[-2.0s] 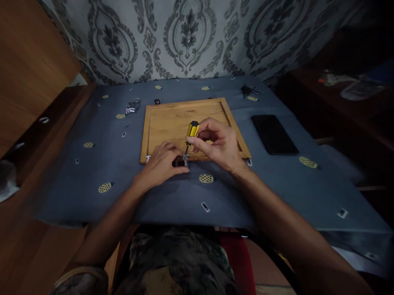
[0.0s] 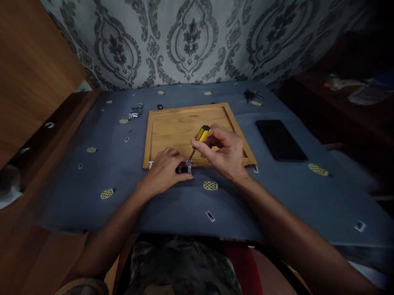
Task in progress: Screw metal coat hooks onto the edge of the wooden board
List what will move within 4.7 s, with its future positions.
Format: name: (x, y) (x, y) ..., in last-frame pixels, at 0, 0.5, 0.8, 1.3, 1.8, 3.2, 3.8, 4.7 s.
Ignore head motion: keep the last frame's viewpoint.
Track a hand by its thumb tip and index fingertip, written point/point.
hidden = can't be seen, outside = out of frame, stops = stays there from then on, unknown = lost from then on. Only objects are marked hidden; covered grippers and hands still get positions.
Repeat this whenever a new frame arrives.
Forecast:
right hand: (186, 142)/(203, 147) (184, 149)/(198, 143) (185, 148)/(193, 148) (185, 148)/(197, 146) (186, 148)/(194, 144) (190, 142)/(202, 144) (187, 148)/(199, 145) (184, 151)/(200, 146)

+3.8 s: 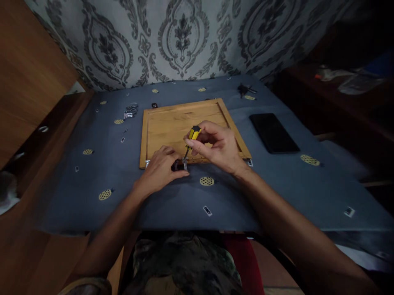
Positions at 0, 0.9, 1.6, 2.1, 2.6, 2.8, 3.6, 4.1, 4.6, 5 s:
yellow and black screwdriver: (191, 140) (190, 141) (193, 138) (191, 139) (191, 139) (190, 139) (190, 139) (191, 140) (206, 130) (194, 137)
right hand: (180, 145)/(192, 142) (178, 149)/(194, 143) (180, 142)/(198, 140) (179, 143)/(194, 142) (179, 144)/(190, 143) (179, 144)/(191, 143) (181, 149)/(184, 142) (179, 148)/(193, 144) (192, 131)/(207, 133) (181, 141)/(195, 140)

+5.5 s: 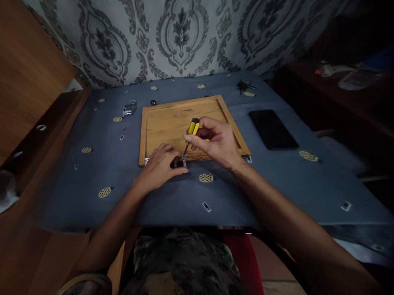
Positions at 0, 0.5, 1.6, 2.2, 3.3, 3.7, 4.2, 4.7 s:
right hand: (179, 141)/(193, 137) (179, 142)/(192, 141) (178, 137)/(196, 138) (176, 140)/(195, 140) (179, 136)/(202, 138) (178, 137)/(201, 140) (176, 139)/(197, 139) (180, 142)/(185, 139)

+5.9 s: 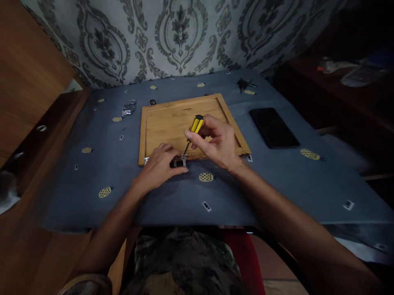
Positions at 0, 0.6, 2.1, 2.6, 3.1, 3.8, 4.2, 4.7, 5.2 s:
right hand: (179, 136)/(197, 138) (178, 136)/(195, 138) (177, 137)/(197, 138) (176, 141)/(191, 140) (176, 143)/(190, 143) (182, 132)/(196, 135) (178, 137)/(191, 139) (181, 139)/(185, 138) (183, 141)/(187, 143)

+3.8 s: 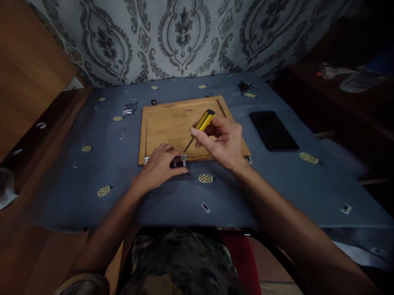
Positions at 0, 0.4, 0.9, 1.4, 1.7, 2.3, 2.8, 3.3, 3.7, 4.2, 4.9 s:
yellow and black screwdriver: (199, 129) (194, 134) (194, 134) (192, 136) (193, 137) (193, 137) (200, 132) (196, 135) (194, 136) (189, 138) (190, 136)
right hand: (184, 132)/(197, 135) (180, 136)/(193, 139) (183, 139)/(186, 138) (185, 141)/(188, 143) (186, 142)/(187, 144) (188, 142)/(188, 144) (192, 136)/(192, 138) (189, 140)/(190, 141) (187, 140)/(190, 142) (177, 144)/(190, 147) (176, 139)/(194, 143)

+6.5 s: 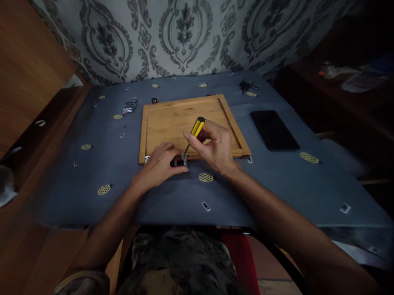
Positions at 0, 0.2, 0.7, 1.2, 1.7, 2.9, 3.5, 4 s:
yellow and black screwdriver: (195, 134) (192, 134) (191, 133) (190, 136) (202, 130) (193, 133) (191, 136) (196, 135)
right hand: (181, 132)/(195, 141) (177, 136)/(191, 138) (182, 138)/(185, 139) (177, 139)/(189, 144) (187, 130)/(194, 138) (181, 137)/(187, 139) (176, 139)/(191, 143) (180, 135)/(197, 141)

